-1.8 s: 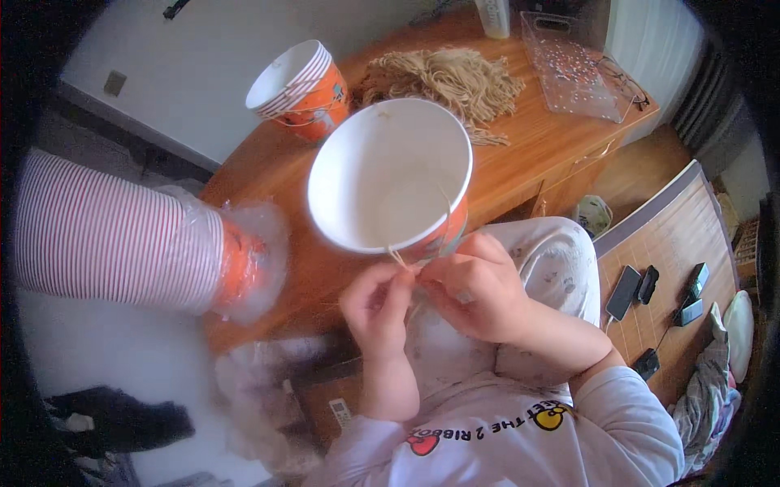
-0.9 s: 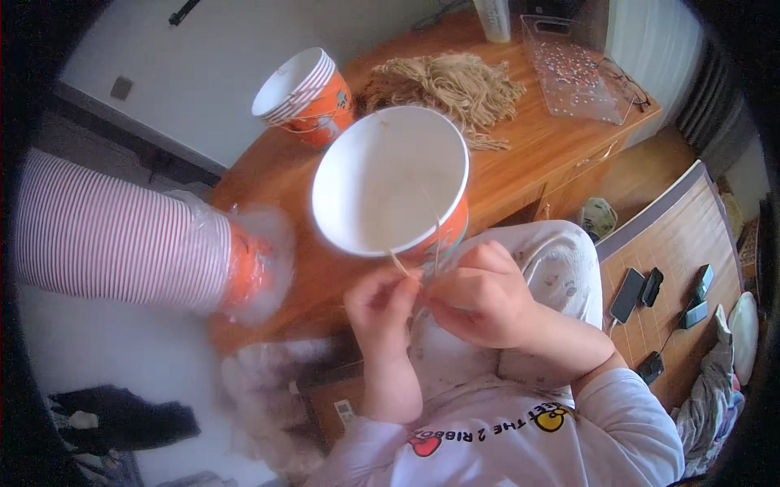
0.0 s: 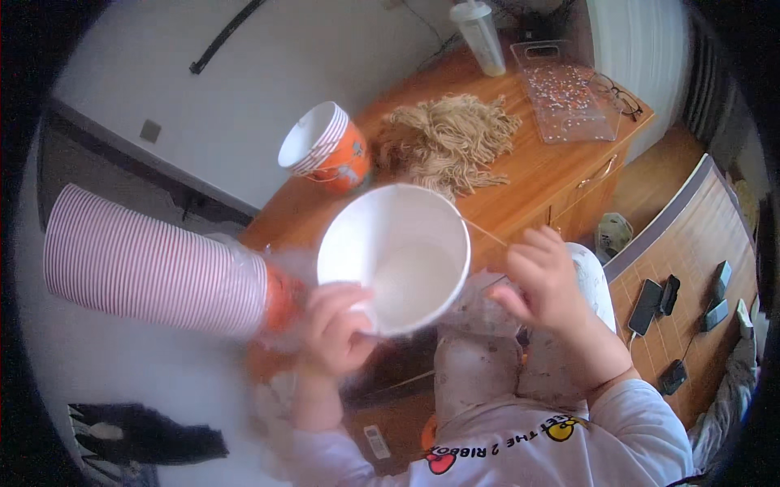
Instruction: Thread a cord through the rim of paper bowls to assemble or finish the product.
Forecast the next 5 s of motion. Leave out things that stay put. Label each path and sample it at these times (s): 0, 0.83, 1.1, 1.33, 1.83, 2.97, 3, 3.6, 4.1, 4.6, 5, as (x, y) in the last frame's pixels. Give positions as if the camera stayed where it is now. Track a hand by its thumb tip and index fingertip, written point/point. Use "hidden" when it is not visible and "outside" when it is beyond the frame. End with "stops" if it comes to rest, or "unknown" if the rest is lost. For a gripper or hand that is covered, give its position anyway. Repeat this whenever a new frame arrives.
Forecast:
orange paper bowl with white interior: (394, 259) (294, 102) (296, 80) (292, 112) (310, 135) stops
orange paper bowl with white interior: hidden hidden hidden hidden hidden (72, 233) (74, 231) hidden (394, 251) (381, 239) (383, 242)
tan twine cord: (483, 231) (295, 75) hidden hidden hidden hidden hidden hidden hidden hidden hidden
tan twine cord: hidden hidden hidden hidden hidden hidden hidden hidden (474, 142) (597, 180) (395, 379)
left hand: (376, 325)/(364, 322) (274, 82)/(261, 71) (280, 87)/(277, 77) (284, 113)/(279, 112) (313, 153)/(307, 149) (49, 263)/(55, 253) (49, 259)/(57, 249) unknown
right hand: (483, 296)/(503, 273) (468, 280)/(460, 253) (459, 289)/(458, 270) (461, 294)/(464, 282) (461, 295)/(464, 284) (475, 145)/(479, 145) (475, 138)/(480, 139) (466, 147)/(470, 142) (486, 141)/(486, 146) (610, 190)/(616, 176) (504, 369)/(497, 360)

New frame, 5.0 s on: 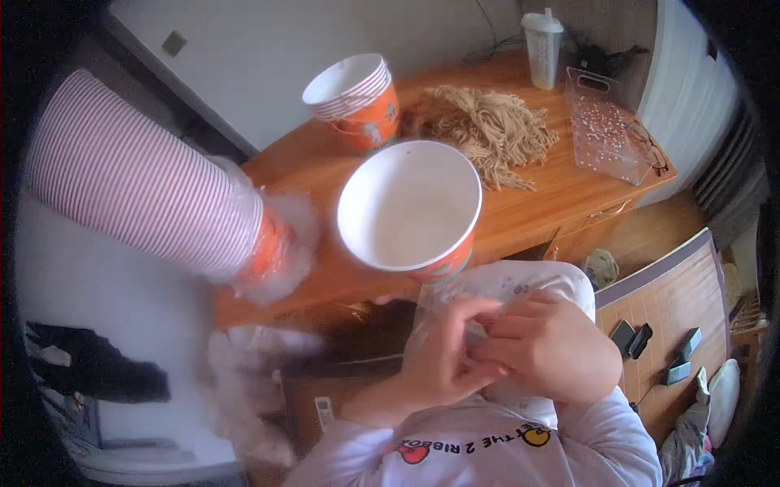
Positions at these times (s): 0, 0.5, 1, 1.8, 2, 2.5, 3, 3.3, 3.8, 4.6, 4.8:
tan twine cord: (390, 357) (461, 351) hidden hidden hidden (433, 321) (431, 319) (429, 318) (427, 316) (408, 289) (408, 290)
left hand: (504, 382)/(487, 301) (449, 331)/(448, 286) (431, 312)/(446, 294) (433, 322)/(434, 319) (436, 320)/(429, 322) (405, 289)/(403, 300) (400, 272)/(401, 282) (400, 274)/(398, 284) (399, 280)/(394, 285) (399, 285)/(405, 278) (399, 289)/(402, 281)
right hand: (502, 367)/(497, 357) (472, 335)/(459, 319) (456, 324)/(446, 310) (447, 338)/(425, 316) (443, 330)/(420, 307) (450, 299)/(434, 272) (413, 290)/(390, 261) (414, 297)/(390, 265) (418, 279)/(404, 255) (441, 303)/(450, 290) (445, 310)/(448, 297)

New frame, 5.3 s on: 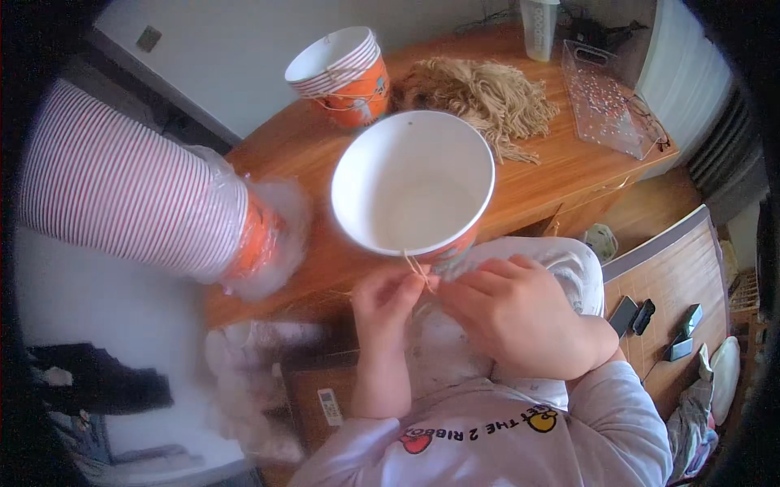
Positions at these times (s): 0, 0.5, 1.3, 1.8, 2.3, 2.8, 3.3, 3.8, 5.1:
orange paper bowl with white interior: (413, 187) (415, 187) (407, 184) (393, 188) (386, 197) (378, 201) (380, 204) stops
tan twine cord: (422, 274) (419, 269) (413, 254) (400, 254) (419, 302) (407, 310) (412, 313) (421, 311) (411, 274)
left hand: (414, 278)/(417, 268) (412, 274)/(415, 271) (412, 260)/(414, 252) (397, 266)/(389, 260) (401, 268)/(389, 262) (401, 276)/(392, 268) (398, 282)/(387, 269) (406, 282)/(396, 274) (405, 279)/(397, 278)
right hand: (461, 319)/(452, 296) (456, 295)/(450, 274) (443, 290)/(434, 264) (413, 298)/(411, 253) (417, 279)/(396, 257) (410, 275)/(378, 261) (425, 268)/(417, 262) (423, 271)/(407, 267) (421, 284)/(454, 279)

